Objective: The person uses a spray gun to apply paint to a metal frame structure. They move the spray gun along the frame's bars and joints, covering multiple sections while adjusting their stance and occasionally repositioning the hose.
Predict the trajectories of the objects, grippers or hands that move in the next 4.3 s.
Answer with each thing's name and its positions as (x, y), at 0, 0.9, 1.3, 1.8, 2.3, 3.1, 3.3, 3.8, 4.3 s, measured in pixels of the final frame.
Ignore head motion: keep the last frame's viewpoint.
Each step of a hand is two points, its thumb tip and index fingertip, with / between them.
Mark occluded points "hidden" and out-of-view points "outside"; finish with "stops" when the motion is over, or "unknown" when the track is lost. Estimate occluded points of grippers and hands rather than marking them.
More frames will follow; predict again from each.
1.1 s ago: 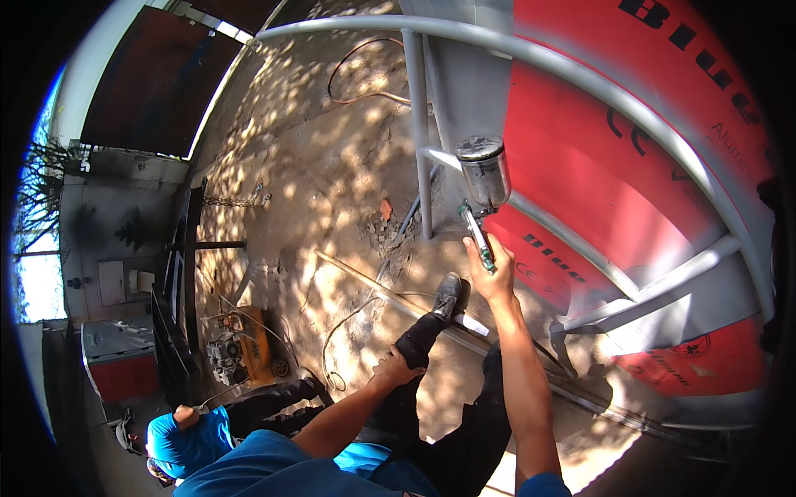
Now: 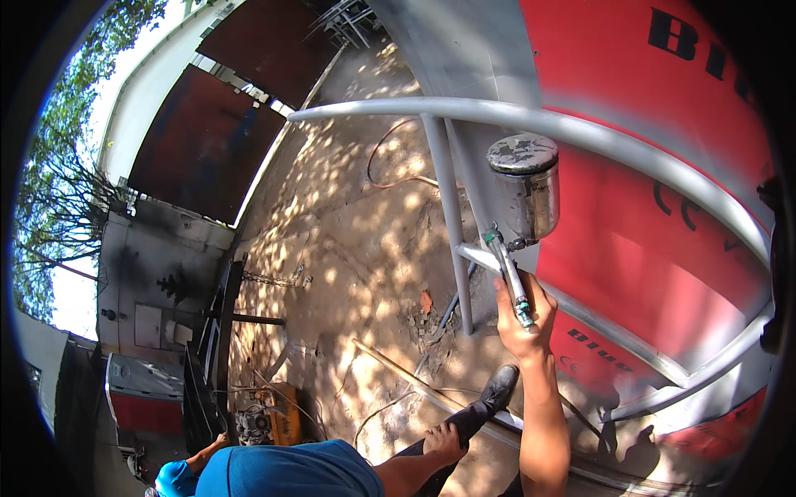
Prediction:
metal spray gun with paint cup: (519, 226) (514, 266) (523, 214) (522, 220) (505, 264) (519, 202) (525, 195) (507, 248) (512, 269)
right hand: (498, 280)/(506, 276) (491, 313)/(502, 307) (493, 268)/(506, 256) (497, 268)/(506, 261) (499, 315)/(506, 307) (498, 261)/(510, 254) (500, 254)/(512, 246) (495, 305)/(505, 297) (496, 319)/(507, 312)

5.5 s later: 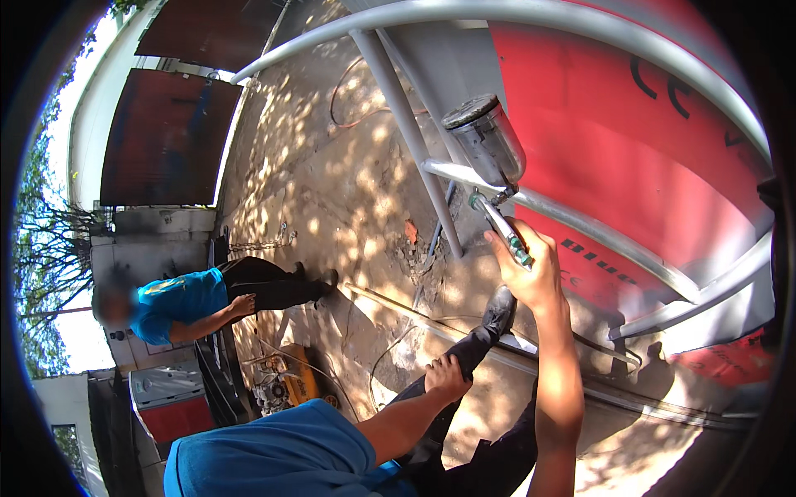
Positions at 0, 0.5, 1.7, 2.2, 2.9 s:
metal spray gun with paint cup: (493, 178) (485, 193) (498, 261) (665, 339) (648, 360)
left hand: (467, 381)/(449, 360) (467, 379)/(449, 357) (447, 375)/(435, 352) (447, 387)/(433, 364) (434, 399)/(420, 368)
right hand: (490, 235)/(499, 226) (479, 247)/(490, 234) (465, 299)/(480, 290) (623, 341)/(624, 341) (607, 368)/(611, 365)

